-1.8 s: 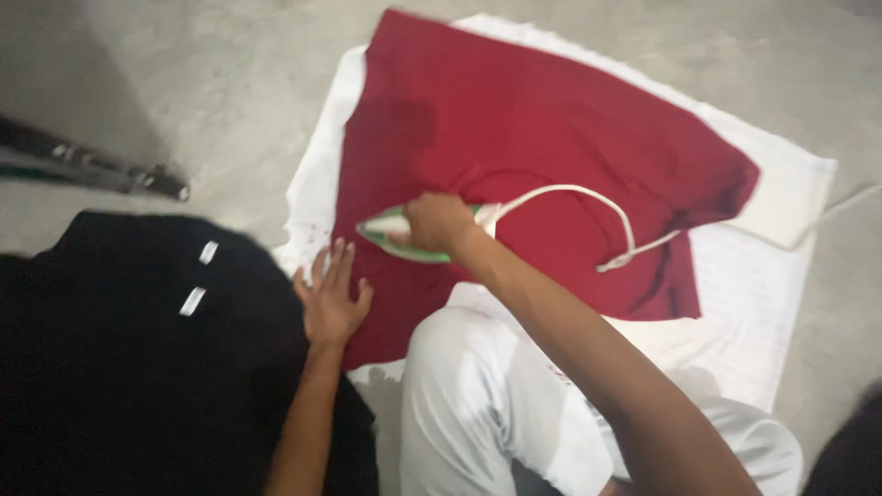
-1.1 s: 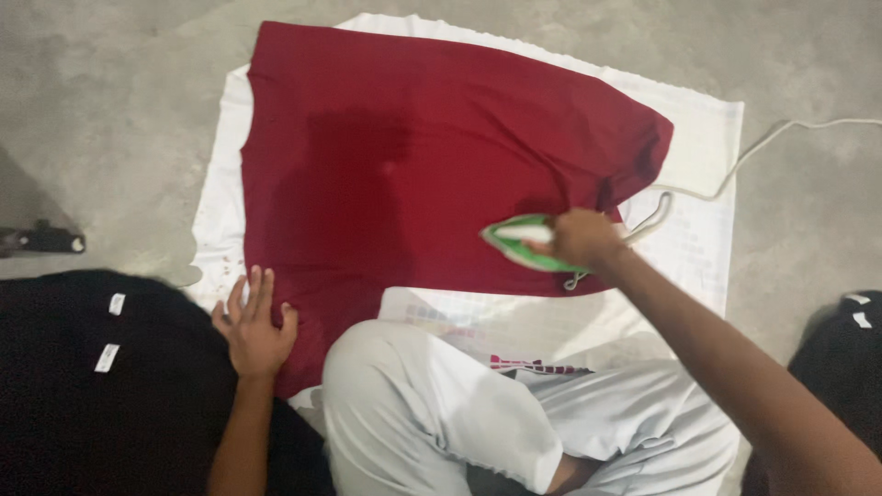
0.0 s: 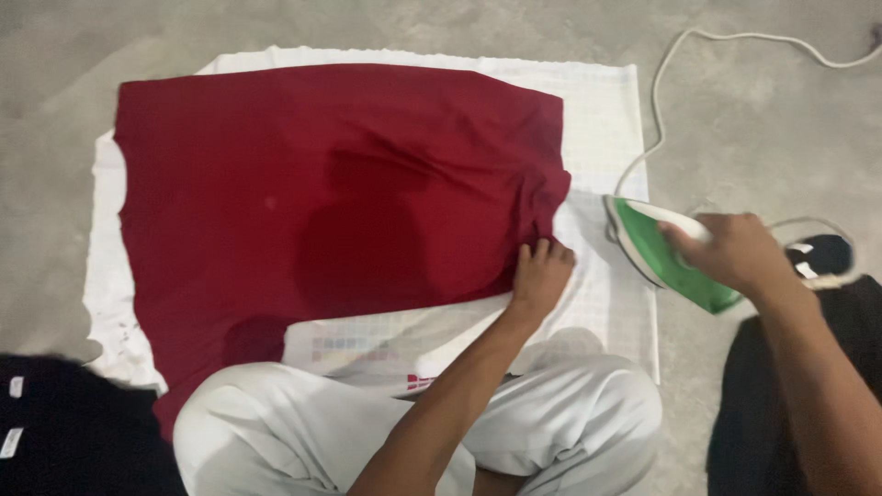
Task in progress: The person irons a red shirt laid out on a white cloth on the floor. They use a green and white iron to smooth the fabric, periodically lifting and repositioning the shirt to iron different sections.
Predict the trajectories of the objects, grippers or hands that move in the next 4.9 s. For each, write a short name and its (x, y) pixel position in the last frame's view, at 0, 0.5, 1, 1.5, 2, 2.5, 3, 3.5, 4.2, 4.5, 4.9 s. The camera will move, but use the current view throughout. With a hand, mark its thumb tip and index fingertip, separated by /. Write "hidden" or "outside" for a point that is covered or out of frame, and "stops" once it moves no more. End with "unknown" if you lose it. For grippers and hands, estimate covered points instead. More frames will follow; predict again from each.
green and white iron: (675, 251) (673, 263) (526, 236) (220, 265) (155, 266) (154, 265) (196, 240) (196, 260) (159, 200) (246, 206) (497, 204)
red shirt: (328, 200) (361, 225) (350, 236) stops
left hand: (564, 262)/(566, 254) (553, 320)/(563, 317) (200, 319)/(171, 289) (173, 335)/(146, 304) (163, 336)/(142, 307) (165, 336)/(146, 311) (167, 335)/(142, 309) (169, 336)/(142, 311) (176, 335)/(150, 308) (180, 336)/(155, 310) (182, 332)/(157, 304)
right hand: (666, 232)/(695, 256) (664, 242)/(691, 255) (526, 238)/(534, 202) (181, 265)/(224, 241) (110, 272)/(152, 244) (105, 270)/(154, 244) (151, 228)/(204, 215) (151, 254)/(204, 238) (117, 181)/(161, 174) (212, 194)/(258, 186) (472, 181)/(508, 186)

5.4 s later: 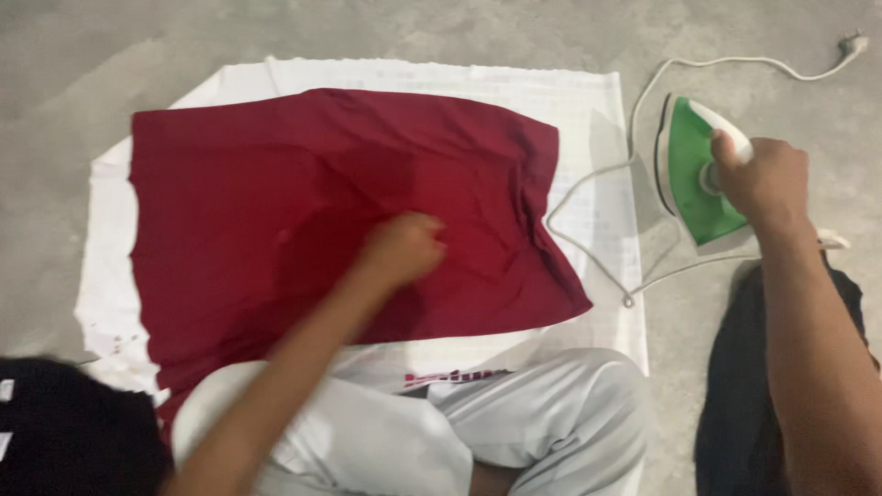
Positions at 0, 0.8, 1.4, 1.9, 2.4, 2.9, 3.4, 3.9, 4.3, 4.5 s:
green and white iron: (706, 172) (675, 221) (618, 226) (579, 239) (585, 250) (577, 255) (532, 256) (502, 271) stops
red shirt: (345, 227) (345, 227) (374, 250) (391, 268) (397, 269) (376, 246) (320, 230) (311, 228) stops
left hand: (434, 244)/(440, 230) (409, 169)/(412, 176) (209, 192)/(203, 192) (234, 179)/(237, 146) (234, 182)/(217, 140) (215, 68)/(209, 45) (473, 125)/(476, 91) (481, 130)/(498, 116) (515, 178)/(510, 167) (518, 157)/(514, 146)
right hand: (717, 133)/(744, 177) (684, 191)/(703, 226) (622, 200)/(640, 229) (579, 218)/(617, 242) (591, 232)/(617, 256) (584, 239)/(609, 265) (534, 248)/(553, 257) (494, 274)/(522, 279) (496, 274)/(528, 283) (494, 277)/(520, 278)

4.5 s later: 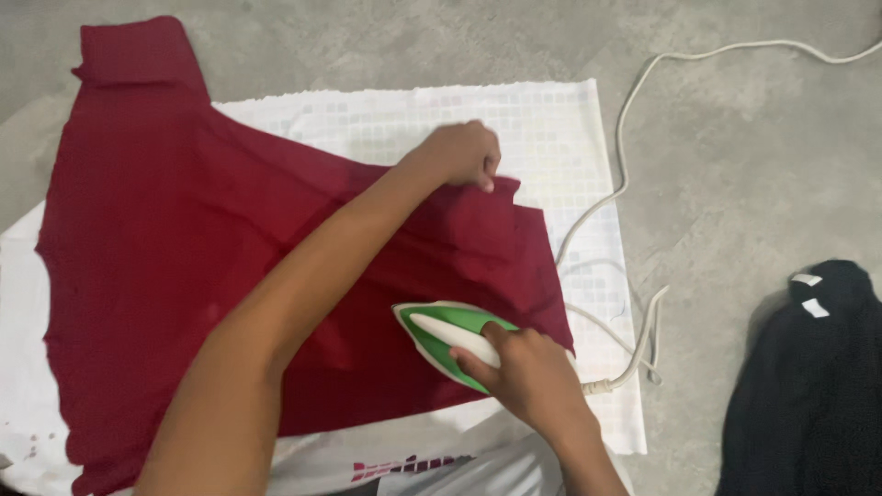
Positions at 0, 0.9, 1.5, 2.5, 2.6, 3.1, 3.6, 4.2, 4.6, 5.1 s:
green and white iron: (466, 346) (376, 345) (251, 232) (695, 238) (692, 243) (547, 294) (305, 340) (328, 295) (486, 275) (722, 293)
red shirt: (269, 273) (324, 248) (324, 248) (303, 248) (314, 250) (315, 274) stops
left hand: (490, 193)/(484, 181) (129, 349)/(100, 316) (115, 351)/(78, 318) (520, 391)/(536, 343) (535, 401)/(553, 352) (225, 348)/(235, 309) (186, 445)/(149, 411) (181, 450)/(136, 415) (179, 450)/(138, 417) (214, 363)/(210, 333)
right hand: (456, 355)/(491, 350) (344, 347)/(391, 328) (215, 216)/(269, 210) (701, 204)/(749, 243) (697, 214)/(748, 247) (535, 278)/(582, 283) (276, 345)/(322, 314) (305, 307)/(347, 282) (476, 279)/(509, 261) (696, 267)/(748, 287)

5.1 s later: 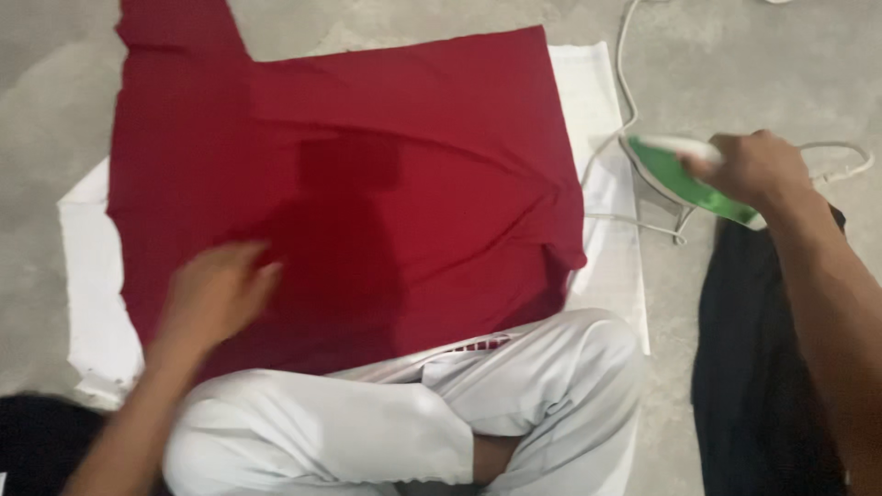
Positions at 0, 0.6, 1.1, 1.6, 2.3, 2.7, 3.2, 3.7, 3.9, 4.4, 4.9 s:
green and white iron: (699, 179) (639, 187) (643, 180) (631, 157) (443, 203) (490, 172) (501, 217) (456, 227) (418, 208) (324, 171) (240, 197)
left hand: (274, 267)/(264, 245) (528, 260)/(535, 270) (558, 279)/(563, 274) (634, 308)/(658, 303) (236, 312)/(211, 281) (234, 323)/(207, 284) (232, 324)/(204, 284) (233, 323)/(207, 284) (211, 323)/(192, 289) (203, 330)/(179, 292) (196, 332)/(174, 294)
right hand: (678, 159)/(718, 173) (640, 180)/(672, 174) (644, 172)/(677, 170) (632, 146)/(669, 147) (437, 200)/(454, 186) (476, 166)/(515, 165) (494, 241)/(508, 215) (450, 246)/(467, 224) (412, 209)/(439, 195) (286, 153)/(339, 148) (195, 191)/(247, 171)

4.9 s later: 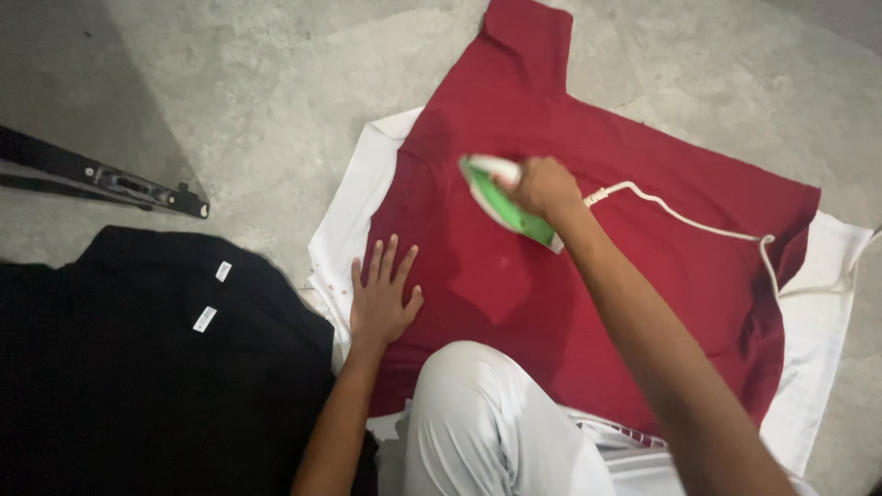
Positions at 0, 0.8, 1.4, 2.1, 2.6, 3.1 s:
green and white iron: (511, 200) (478, 165) (739, 300) (684, 368) (667, 335) (718, 295)
right hand: (489, 179)/(524, 181) (461, 132)/(489, 141) (731, 276)/(761, 296) (662, 388)/(693, 377) (643, 343)/(680, 340) (702, 292)/(725, 293)

